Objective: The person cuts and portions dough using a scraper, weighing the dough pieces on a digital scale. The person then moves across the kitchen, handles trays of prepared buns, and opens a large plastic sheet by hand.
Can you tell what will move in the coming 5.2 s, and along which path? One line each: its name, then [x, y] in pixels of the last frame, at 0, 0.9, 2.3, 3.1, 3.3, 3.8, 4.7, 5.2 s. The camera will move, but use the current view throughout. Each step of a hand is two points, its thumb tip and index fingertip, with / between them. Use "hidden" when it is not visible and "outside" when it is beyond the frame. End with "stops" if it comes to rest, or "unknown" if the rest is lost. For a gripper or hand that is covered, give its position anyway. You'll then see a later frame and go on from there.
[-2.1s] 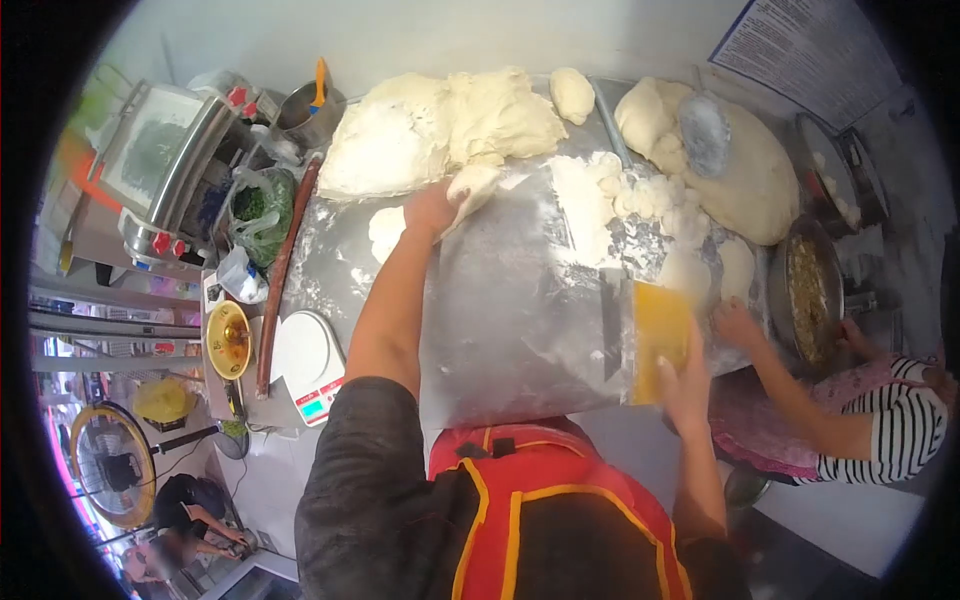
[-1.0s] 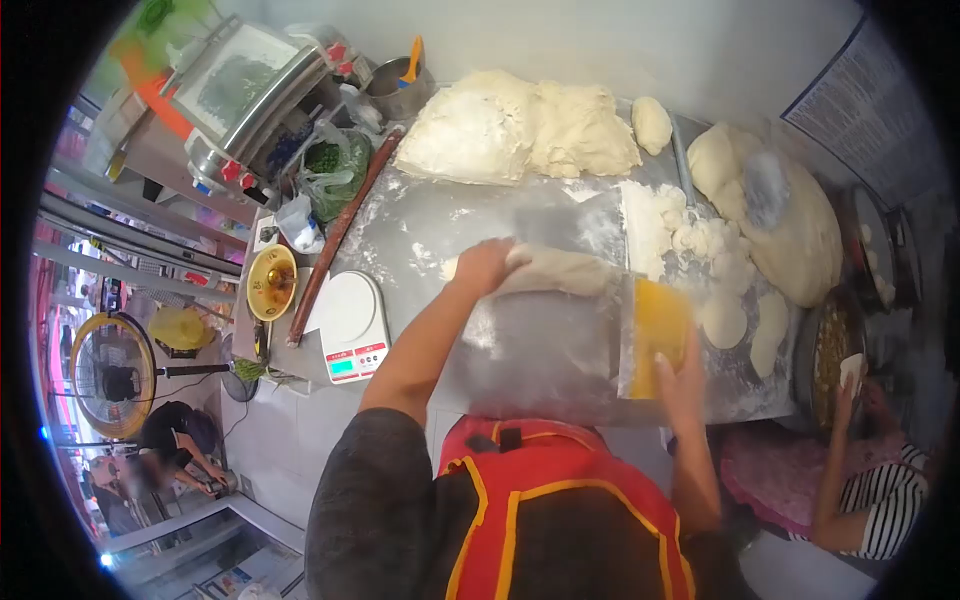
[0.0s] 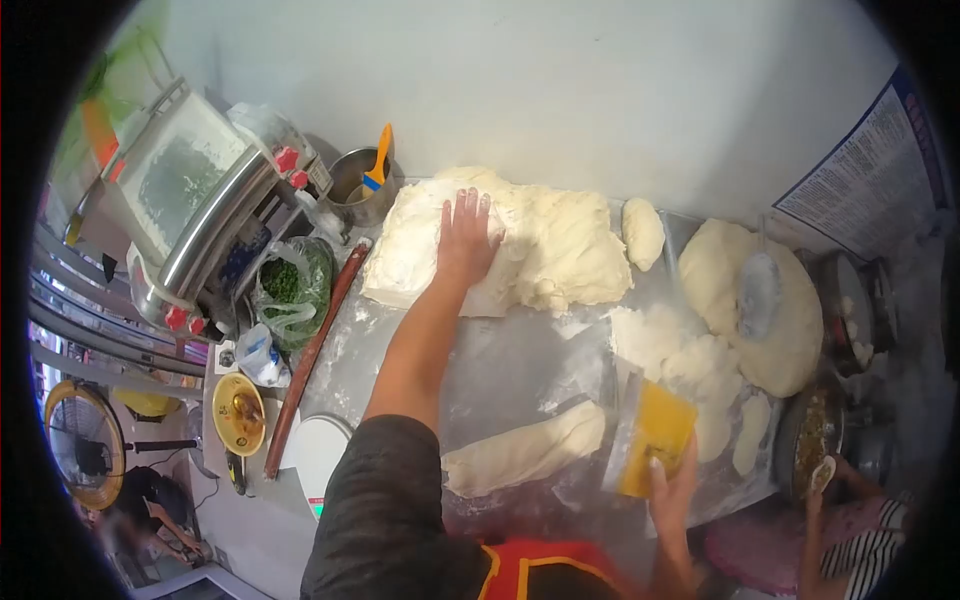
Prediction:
yellow dough scraper: [650, 436] [647, 434] [406, 385] [541, 441] [575, 454] [646, 497] [635, 493] [635, 493]
long dough log: [525, 451] [525, 451] [525, 451] [516, 450] [524, 419] [521, 431] [512, 440] [510, 444]
left hand: [501, 232]/[485, 197] [498, 217]/[473, 185] [317, 316]/[318, 298] [474, 508]/[466, 472] [470, 441]/[466, 411] [458, 458]/[445, 429] [486, 456]/[473, 430] [514, 488]/[507, 457]
right hand: [660, 462]/[689, 427] [655, 463]/[687, 425] [459, 402]/[449, 388] [561, 467]/[570, 445] [586, 481]/[604, 458] [655, 509]/[664, 490] [551, 443]/[554, 422] [519, 489]/[513, 464]

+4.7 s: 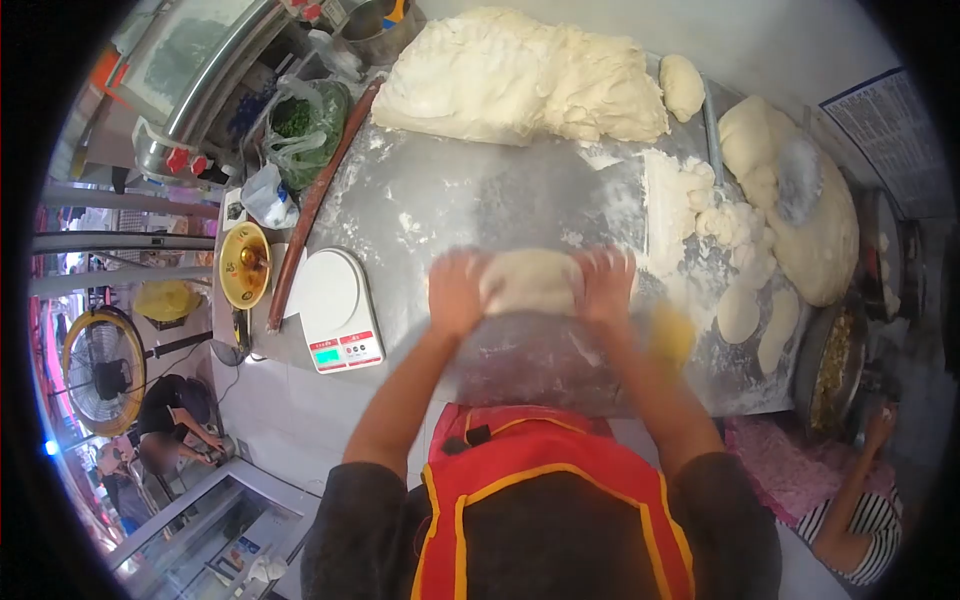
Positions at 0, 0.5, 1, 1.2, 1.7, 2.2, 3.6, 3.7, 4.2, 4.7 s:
yellow dough scraper: [667, 339] [667, 339] [667, 339] [667, 339] [667, 339] [667, 339] [657, 364] [660, 359] [660, 361] [508, 345]
long dough log: [531, 282] [528, 284] [513, 236] [515, 282] [507, 234] [510, 291] [489, 259] [494, 262] [484, 274] [429, 275]
left hand: [500, 286]/[488, 256] [528, 324]/[522, 283] [496, 202]/[486, 196] [484, 306]/[480, 284] [468, 207]/[460, 200] [486, 303]/[472, 276] [448, 296]/[423, 255] [444, 300]/[419, 262] [414, 302]/[403, 277] [372, 278]/[379, 265]
right hand: [573, 278]/[577, 254] [534, 325]/[529, 293] [516, 217]/[522, 193] [518, 305]/[519, 272] [489, 207]/[497, 185] [542, 289]/[542, 260] [649, 374]/[696, 335] [646, 382]/[697, 349] [659, 367]/[687, 346] [538, 356]/[563, 325]

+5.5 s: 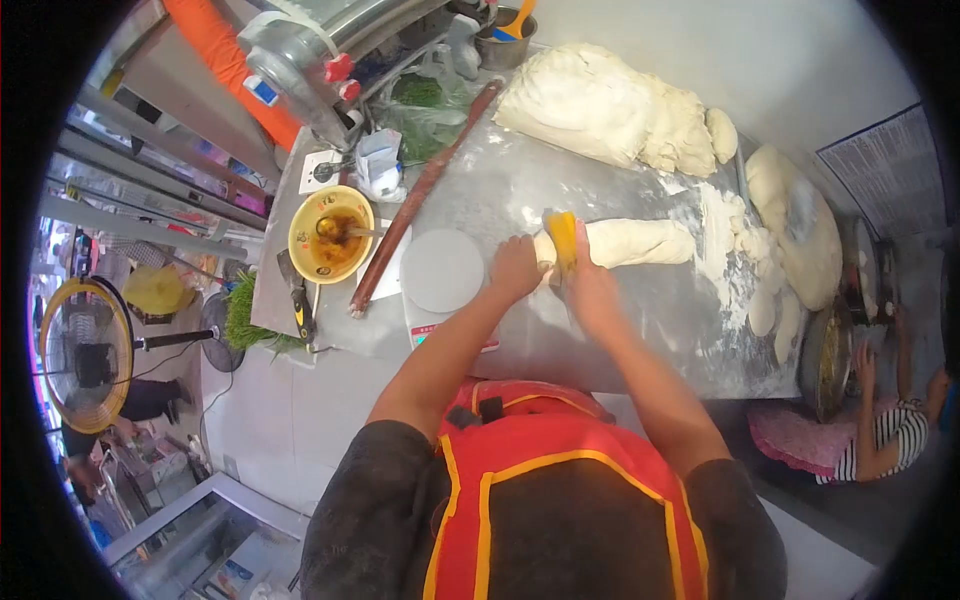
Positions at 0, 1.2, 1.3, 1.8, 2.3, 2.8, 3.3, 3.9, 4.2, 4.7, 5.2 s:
yellow dough scraper: [561, 246] [542, 285] [511, 306] [443, 321] [458, 314] [437, 331] [424, 319] [419, 321] [544, 315] [596, 326] [597, 330]
rounded dough portion: hidden [436, 271] [434, 268] [423, 288] [431, 284] [424, 286] [425, 286] [438, 266] stops
left hand: [547, 266]/[530, 243] [420, 289]/[399, 274] [426, 289]/[404, 275] [431, 292]/[418, 287] [422, 300]/[414, 290] [417, 304]/[404, 293] [424, 303]/[410, 290] [418, 302]/[412, 299] [371, 309]/[359, 297] [390, 278]/[398, 270] [403, 273]/[395, 271]
right hand: [572, 275]/[587, 220] [569, 293]/[578, 230] [546, 309]/[544, 245] [488, 327]/[467, 275] [503, 316]/[482, 263] [485, 327]/[451, 278] [476, 318]/[439, 268] [465, 328]/[425, 285] [567, 322]/[563, 266] [616, 334]/[629, 282] [613, 338]/[628, 288]

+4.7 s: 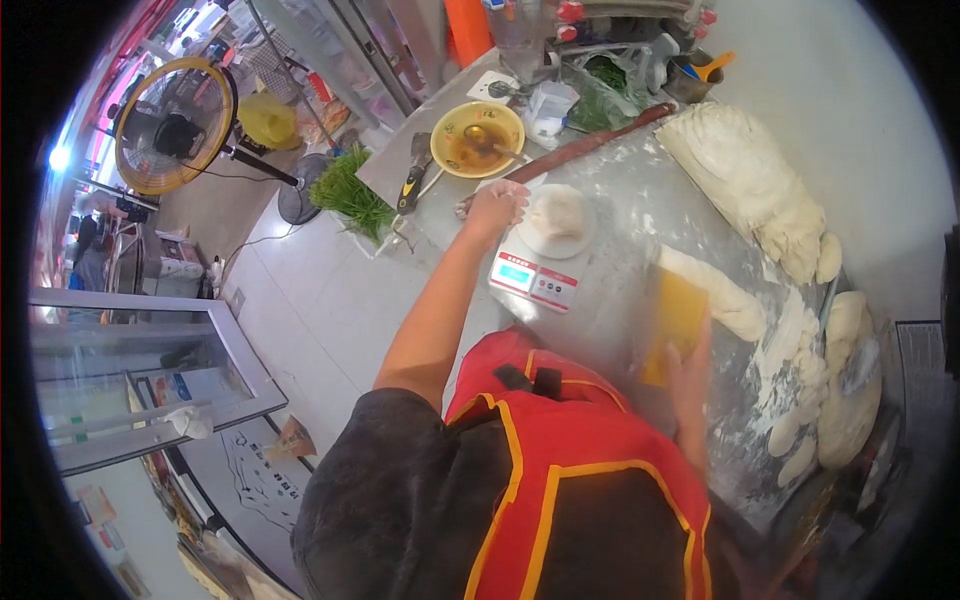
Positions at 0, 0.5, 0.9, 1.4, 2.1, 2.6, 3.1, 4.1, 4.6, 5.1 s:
yellow dough scraper: [670, 324] [670, 326] [640, 293] [591, 246] [595, 240] [630, 265] [658, 294] [700, 342] [721, 292] [704, 261]
rounded dough portion: [557, 217] [557, 217] [557, 214] [554, 218] [553, 214] [553, 214] [553, 214] [601, 201] [634, 191] [634, 191]
left hand: [514, 196]/[524, 194] [525, 200]/[518, 196] [550, 210]/[549, 200] [547, 219]/[545, 210] [492, 209]/[497, 212] [523, 203]/[523, 212] [518, 180]/[521, 198] [619, 205]/[611, 186] [655, 189]/[649, 167] [670, 272]/[665, 250]
right hand: [677, 348]/[711, 307] [674, 349]/[709, 310] [651, 321]/[681, 276] [607, 284]/[628, 231] [611, 274]/[633, 218] [642, 283]/[667, 237] [667, 311]/[694, 268] [703, 366]/[741, 341] [711, 327]/[752, 296] [699, 293]/[728, 255]

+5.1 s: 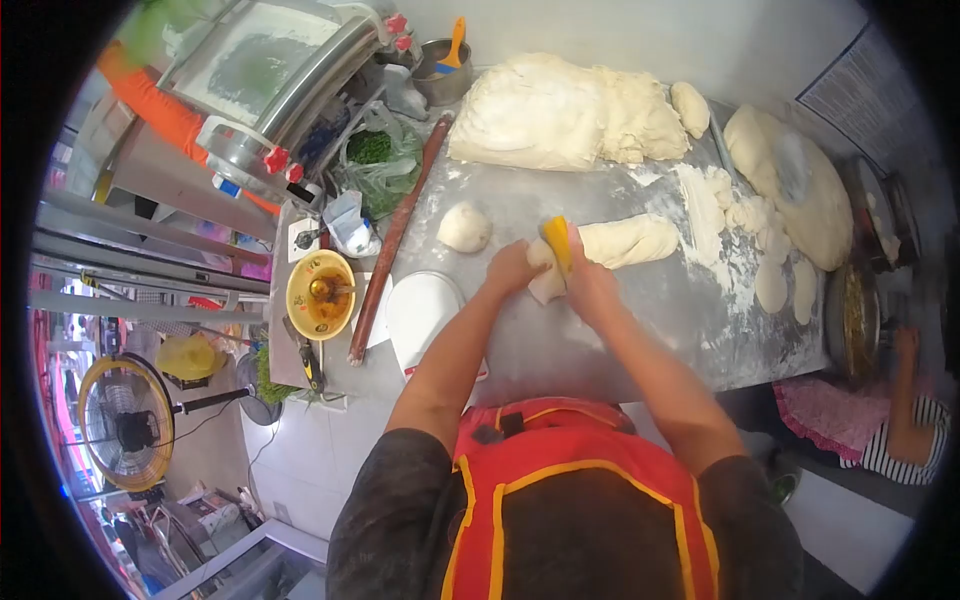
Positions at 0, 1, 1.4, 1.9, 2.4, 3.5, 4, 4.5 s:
yellow dough scraper: [558, 246] [557, 252] [559, 252] [592, 291] [650, 298] [584, 231] [582, 233] [608, 312]
blocky dough portion: [543, 271] [408, 324] [408, 324] [419, 309] [522, 192] stops
oblong dough portion: hidden hidden hidden hidden hidden [554, 267] [411, 311] [415, 311]
left hand: [547, 268]/[530, 250] [361, 340]/[373, 345] [390, 352]/[390, 343] [410, 325]/[401, 301] [512, 209]/[508, 194] [554, 270]/[537, 250] [395, 322]/[373, 321] [551, 282]/[548, 272]
right hand: [577, 274]/[575, 222] [568, 274]/[574, 225] [571, 273]/[576, 224] [610, 302]/[626, 254] [660, 321]/[688, 278] [599, 261]/[604, 210] [592, 257]/[600, 210] [627, 331]/[638, 281]

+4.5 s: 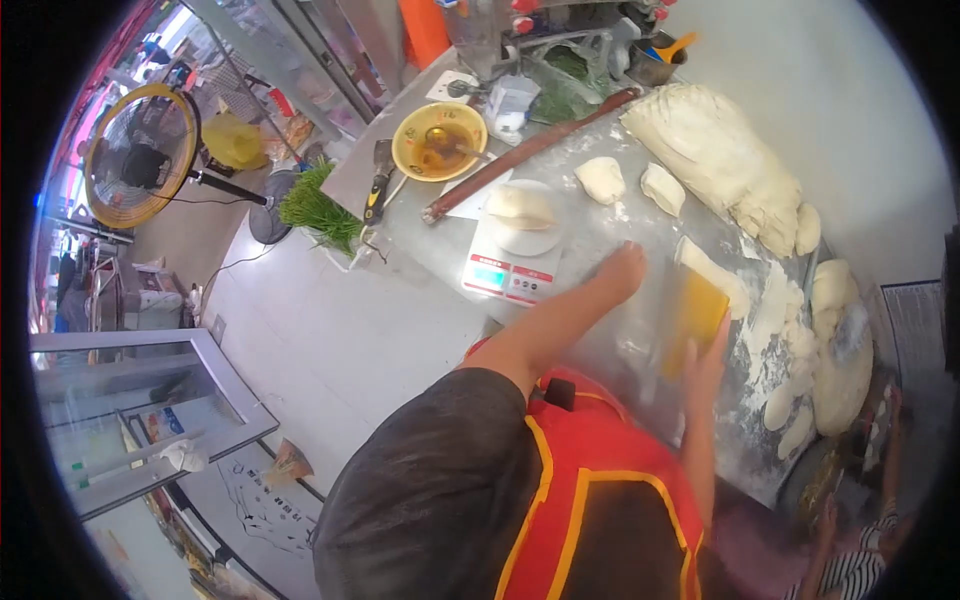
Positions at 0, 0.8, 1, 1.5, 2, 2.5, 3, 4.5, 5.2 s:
yellow dough scraper: [693, 319] [666, 313] [663, 308] [678, 323] [708, 350] [715, 343] [706, 292] [704, 343] [743, 312]
oblong dough portion: [522, 208] [522, 208] [522, 208] [522, 208] [522, 208] [522, 208] [522, 208] [560, 205] [623, 238]
left hand: [638, 273]/[641, 263] [523, 244]/[521, 232] [517, 215]/[515, 196] [521, 208]/[521, 187] [609, 298]/[623, 268] [520, 233]/[534, 188] [620, 270]/[624, 246] [560, 224]/[567, 203] [691, 282]/[701, 250]
right hand: [696, 345]/[732, 310] [671, 334]/[705, 297] [671, 329]/[705, 291] [682, 344]/[719, 312] [710, 368]/[747, 343] [713, 364]/[751, 339] [709, 332]/[731, 289] [710, 362]/[745, 338] [735, 341]/[765, 312]

